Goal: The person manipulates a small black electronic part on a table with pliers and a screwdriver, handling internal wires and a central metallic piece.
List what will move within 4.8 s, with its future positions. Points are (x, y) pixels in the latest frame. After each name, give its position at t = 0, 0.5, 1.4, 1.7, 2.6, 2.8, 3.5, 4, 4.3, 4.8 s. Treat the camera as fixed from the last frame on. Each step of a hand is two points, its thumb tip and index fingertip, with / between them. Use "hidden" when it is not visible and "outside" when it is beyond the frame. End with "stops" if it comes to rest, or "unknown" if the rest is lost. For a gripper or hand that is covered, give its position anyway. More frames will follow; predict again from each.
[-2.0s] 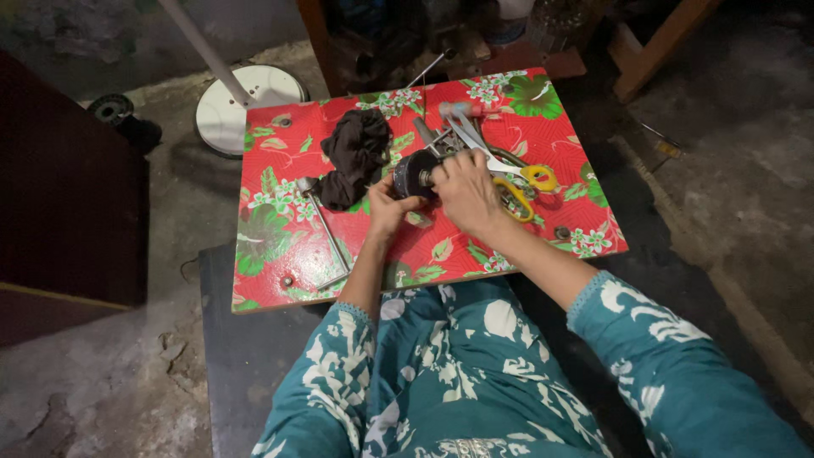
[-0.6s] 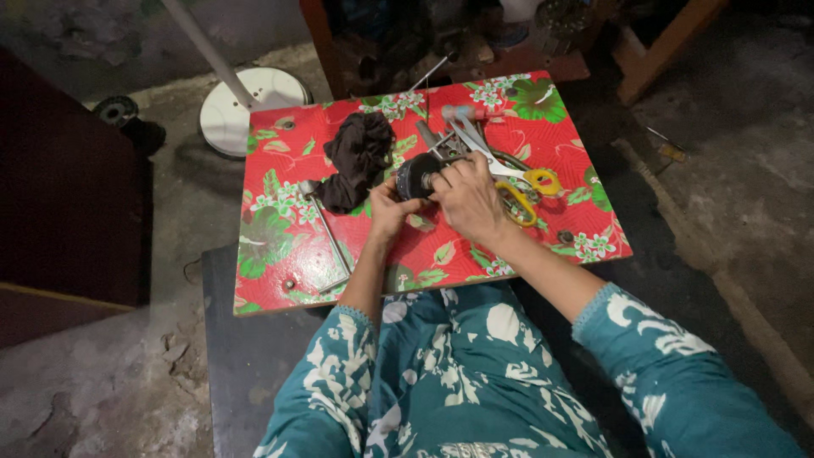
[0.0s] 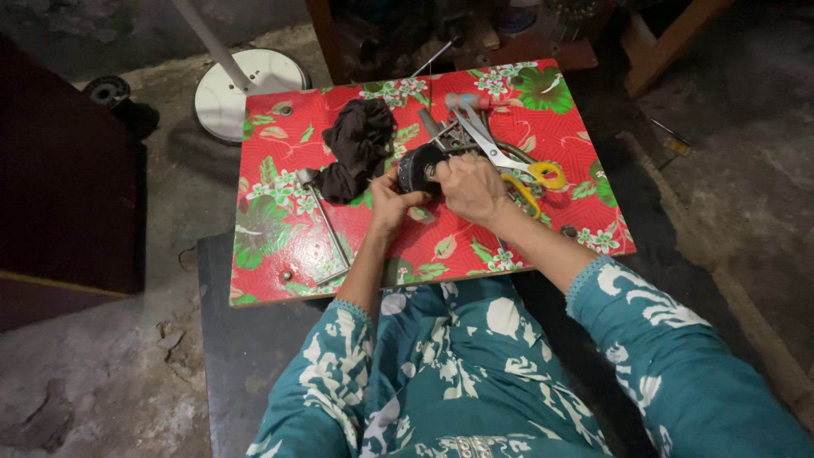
left hand: (426, 197)/(422, 175) (427, 195)/(421, 175) (429, 197)/(423, 176) (425, 194)/(421, 178) (419, 195)/(415, 168) (415, 191)/(411, 166) (402, 169)/(409, 158) (398, 160)/(403, 159) stops
right hand: (444, 181)/(448, 179) (437, 164)/(443, 184) (445, 178)/(449, 174) (435, 167)/(440, 182) (438, 176)/(457, 180) (456, 146)/(471, 146) (433, 170)/(431, 159) (445, 170)/(435, 153) (447, 212)/(441, 194) (456, 206)/(448, 189)

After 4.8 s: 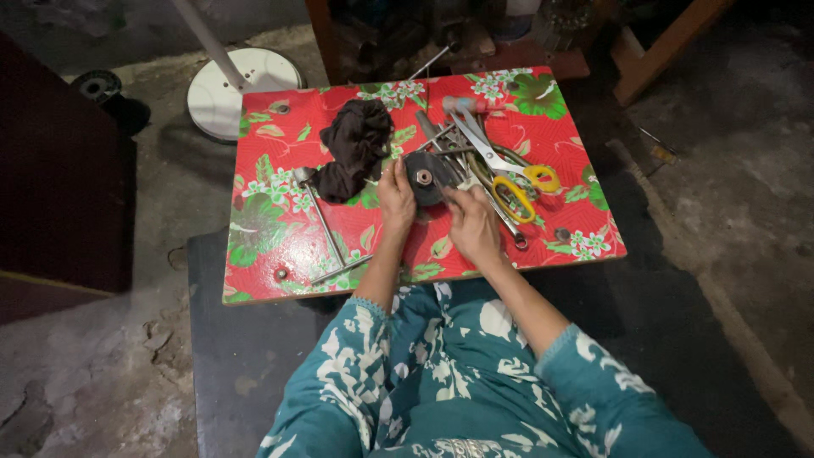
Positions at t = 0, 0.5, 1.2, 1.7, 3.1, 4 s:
small piece of sandpaper: (445, 183) (449, 180) (483, 186) (483, 189) (450, 184) (460, 201)
left hand: (398, 161)/(404, 163) (397, 162)/(401, 159) (448, 187)/(421, 150) (447, 203)/(434, 173) (448, 177)/(449, 180) (446, 199)/(442, 188)
right hand: (454, 207)/(447, 190) (449, 205)/(444, 189) (484, 188)/(487, 171) (488, 185)/(492, 171) (456, 192)/(460, 184) (463, 182)/(458, 195)

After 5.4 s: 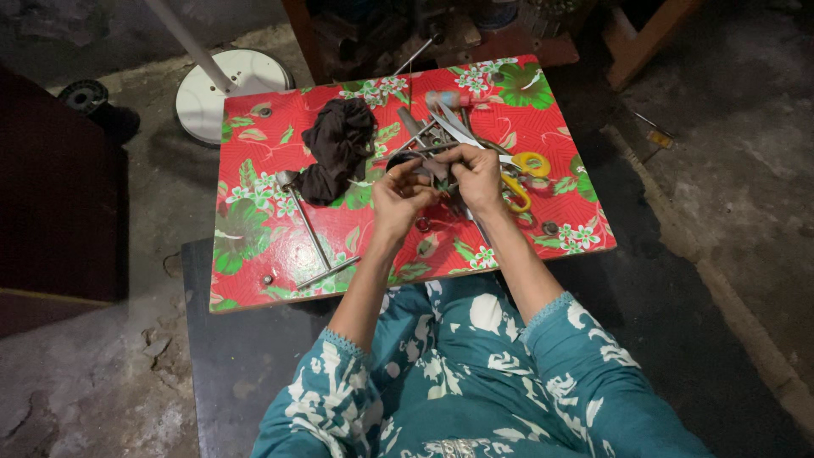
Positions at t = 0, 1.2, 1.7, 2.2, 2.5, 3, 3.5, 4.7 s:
small piece of sandpaper: (434, 169) (430, 175) (461, 165) (442, 174) (444, 175) (445, 178) (441, 179) hidden
left hand: (431, 195)/(421, 161) (424, 175)/(420, 176) (392, 159)/(358, 147) (407, 183)/(392, 147) (414, 188)/(395, 157) (421, 205)/(402, 144) (418, 184)/(387, 167) (417, 194)/(398, 178)
right hand: (453, 169)/(438, 159) (428, 183)/(434, 162) (464, 165)/(470, 160) (438, 182)/(442, 171) (440, 182)/(446, 170) (440, 186)/(443, 171) (438, 186)/(439, 169) (419, 207)/(408, 183)

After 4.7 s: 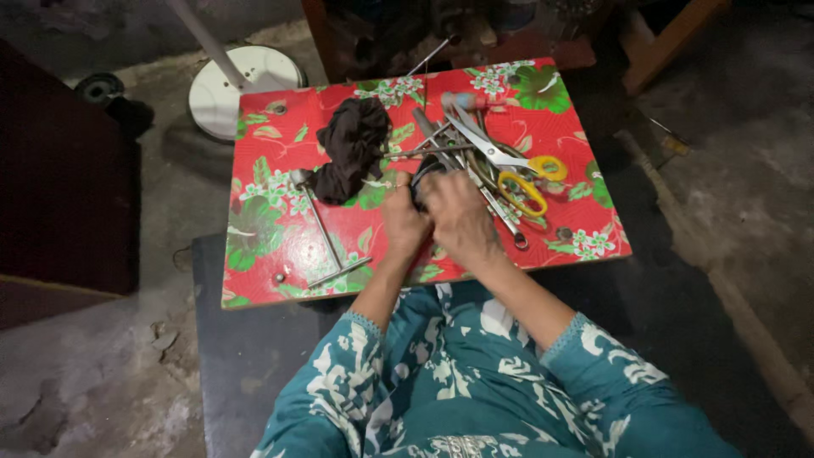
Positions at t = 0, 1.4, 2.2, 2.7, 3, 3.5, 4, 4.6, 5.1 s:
left hand: (430, 195)/(413, 178) (424, 204)/(411, 187) (424, 200)/(410, 186) (429, 192)/(412, 181) (426, 191)/(412, 181) (448, 222)/(434, 165) (446, 203)/(435, 156) (436, 203)/(425, 152) (442, 195)/(420, 149)
right hand: (435, 208)/(424, 184) (451, 177)/(451, 175) (453, 173)/(452, 172) (427, 200)/(431, 185) (459, 178)/(458, 188) (451, 176)/(442, 165) (439, 174)/(441, 165) (433, 165)/(434, 159) (432, 167)/(434, 161)

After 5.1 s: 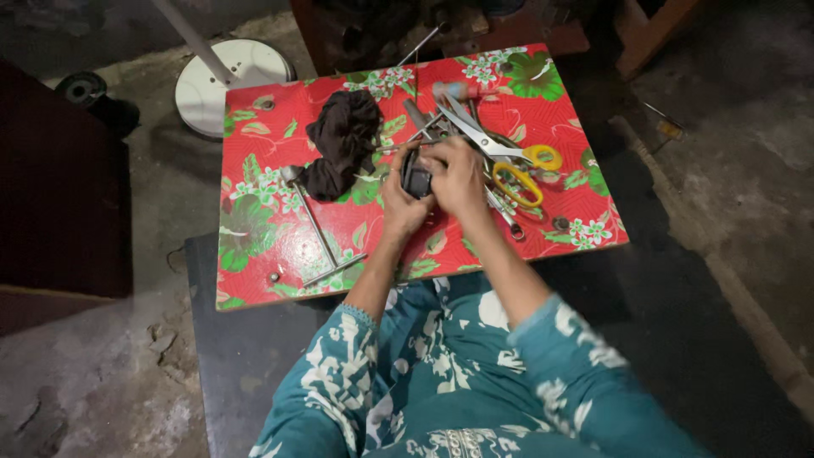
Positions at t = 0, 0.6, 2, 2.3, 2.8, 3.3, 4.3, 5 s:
small piece of sandpaper: hidden hidden (432, 170) (437, 161) (428, 150) hidden hidden hidden
right hand: (426, 161)/(427, 155) (423, 181)/(421, 177) (433, 177)/(431, 170) (440, 155)/(438, 150) (428, 150)/(427, 143) (429, 167)/(422, 160) (435, 164)/(431, 158) (432, 175)/(433, 168)

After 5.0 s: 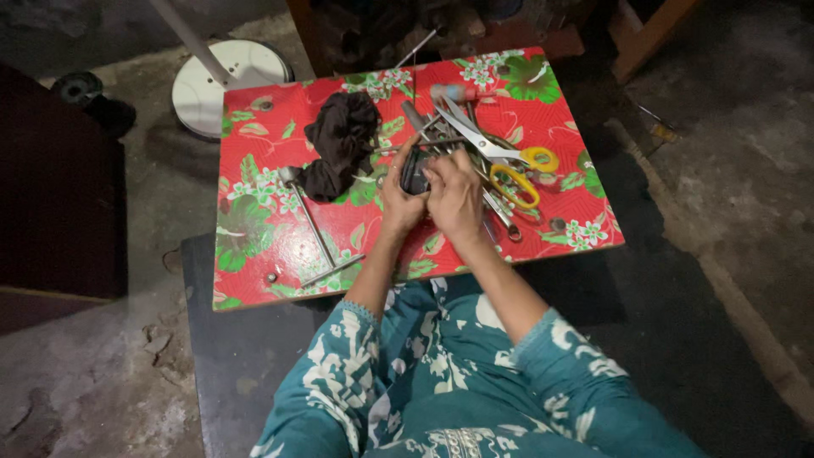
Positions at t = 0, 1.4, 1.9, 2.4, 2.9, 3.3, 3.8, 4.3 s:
left hand: (430, 182)/(415, 135) (436, 205)/(419, 157) (432, 193)/(413, 143) (427, 182)/(408, 133) (427, 175)/(401, 129) (426, 193)/(408, 134) (429, 184)/(409, 135) (430, 175)/(406, 137)
right hand: (430, 172)/(432, 165) (440, 180)/(437, 171) (421, 177)/(416, 167) (420, 162)/(418, 153) (413, 184)/(410, 177) (419, 141)/(424, 144) (424, 153)/(425, 155) (420, 170)/(422, 167)

